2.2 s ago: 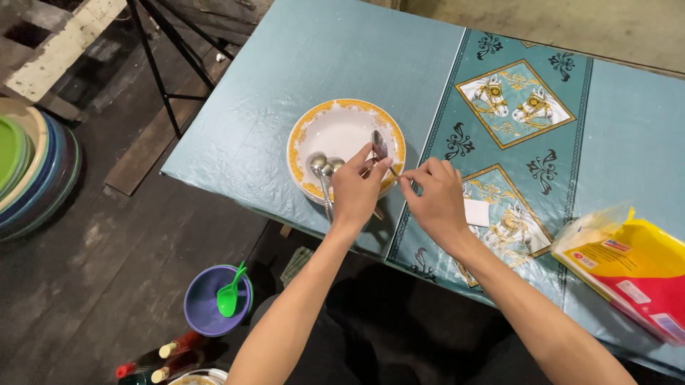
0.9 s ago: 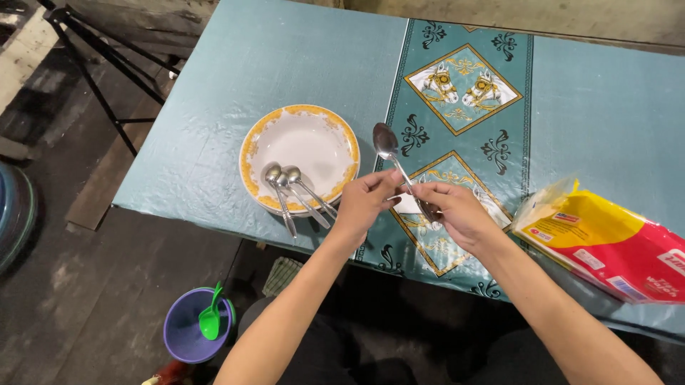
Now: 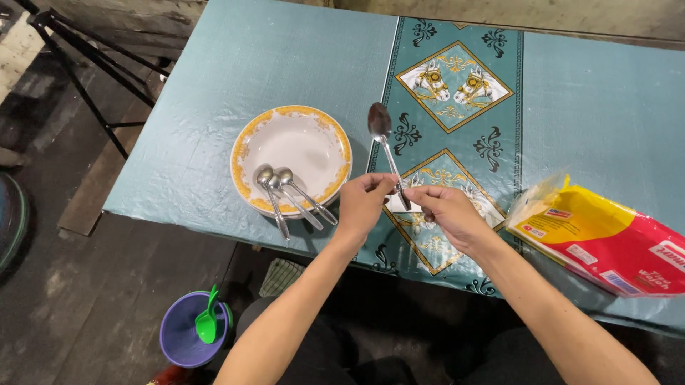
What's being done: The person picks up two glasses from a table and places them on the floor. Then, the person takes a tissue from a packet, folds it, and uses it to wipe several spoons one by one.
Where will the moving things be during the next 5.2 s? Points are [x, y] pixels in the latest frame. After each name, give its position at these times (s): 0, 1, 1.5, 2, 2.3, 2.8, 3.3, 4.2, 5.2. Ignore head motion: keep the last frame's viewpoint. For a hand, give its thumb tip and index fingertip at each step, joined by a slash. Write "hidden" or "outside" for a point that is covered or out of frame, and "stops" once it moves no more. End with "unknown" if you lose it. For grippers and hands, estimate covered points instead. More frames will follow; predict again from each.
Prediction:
metal spoon: [390, 156] [372, 162] [382, 168] [411, 188] [418, 195] [417, 202] [413, 198] [419, 199] [438, 195]
folded white tissue: [400, 203] [412, 198] [420, 196] [456, 150] [428, 164] [428, 163] [423, 174] [447, 152] [474, 142]
left hand: [394, 179]/[398, 177] [380, 186]/[380, 184] [386, 192]/[385, 189] [415, 210]/[410, 209] [421, 213]/[415, 213] [419, 222]/[412, 219] [411, 219]/[408, 215] [414, 217]/[411, 215] [434, 221]/[429, 218]
right hand: [403, 191]/[400, 193] [420, 206]/[426, 197] [426, 206]/[432, 194] [461, 161]/[464, 157] [432, 179]/[424, 172] [445, 185]/[423, 167] [435, 195]/[415, 181] [461, 177]/[435, 155] [470, 172]/[466, 154]

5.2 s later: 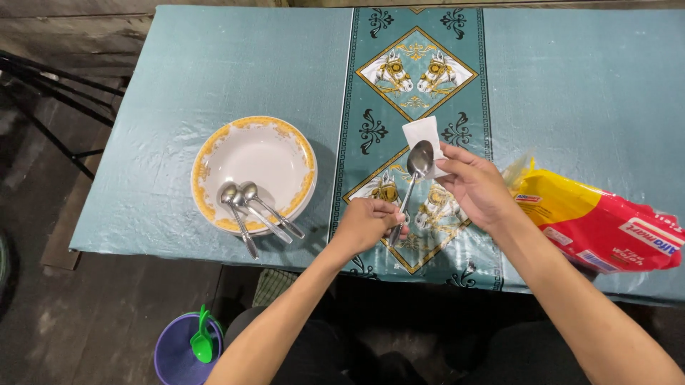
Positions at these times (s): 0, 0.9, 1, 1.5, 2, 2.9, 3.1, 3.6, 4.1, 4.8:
metal spoon: [410, 190] [405, 182] [402, 182] [407, 190] [409, 190] [405, 187] [405, 188] [396, 187] [399, 187] [402, 191]
folded white tissue: [426, 138] [445, 134] [436, 138] [417, 147] [424, 139] [403, 152] [419, 133] [407, 152] [406, 155] [416, 143]
left hand: [407, 217]/[404, 214] [400, 210]/[396, 208] [401, 210]/[397, 207] [412, 217]/[410, 212] [414, 216]/[412, 210] [404, 214]/[403, 207] [403, 213]/[403, 207] stops
right hand: [438, 163]/[433, 145] [452, 160]/[455, 135] [445, 164]/[445, 138] [432, 178]/[415, 155] [446, 165]/[419, 141] [434, 174]/[399, 155] [449, 159]/[415, 136] [430, 182]/[403, 160] [425, 187]/[399, 164] [442, 173]/[411, 151]

